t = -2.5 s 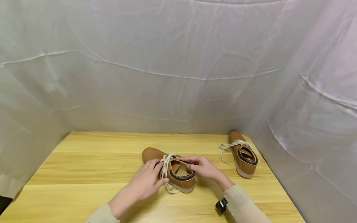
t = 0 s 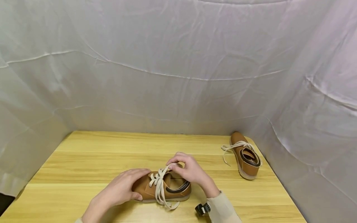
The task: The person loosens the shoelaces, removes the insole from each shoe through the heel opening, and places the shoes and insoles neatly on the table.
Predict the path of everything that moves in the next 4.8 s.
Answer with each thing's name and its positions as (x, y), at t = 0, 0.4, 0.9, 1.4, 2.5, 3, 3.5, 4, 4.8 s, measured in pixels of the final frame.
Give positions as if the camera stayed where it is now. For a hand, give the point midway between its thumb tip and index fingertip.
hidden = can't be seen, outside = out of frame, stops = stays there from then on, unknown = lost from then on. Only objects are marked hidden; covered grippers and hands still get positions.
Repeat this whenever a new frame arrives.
right hand: (169, 166) (170, 165) (172, 164) (173, 161) (177, 157) (180, 154) (183, 151) (187, 149) (192, 146)

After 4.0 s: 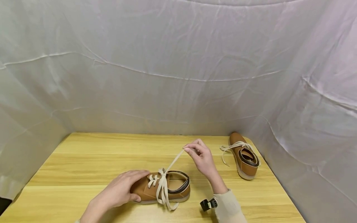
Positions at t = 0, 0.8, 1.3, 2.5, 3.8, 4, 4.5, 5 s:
right hand: (186, 149) (191, 147) (194, 145) (203, 141) (214, 139) (215, 139) (217, 137) unknown

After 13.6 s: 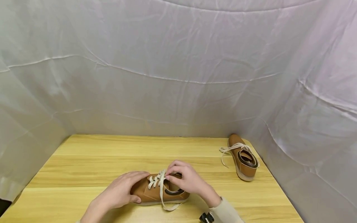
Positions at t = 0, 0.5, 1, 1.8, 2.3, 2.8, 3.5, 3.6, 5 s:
right hand: (167, 177) (161, 180) (163, 179) (166, 172) (164, 173) (162, 177) (166, 170) (166, 169) (164, 177)

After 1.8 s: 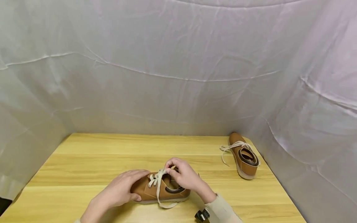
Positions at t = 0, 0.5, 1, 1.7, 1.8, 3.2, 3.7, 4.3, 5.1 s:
right hand: (166, 170) (164, 171) (162, 176) (166, 169) (166, 168) (164, 176) (166, 172) (174, 161) (170, 171)

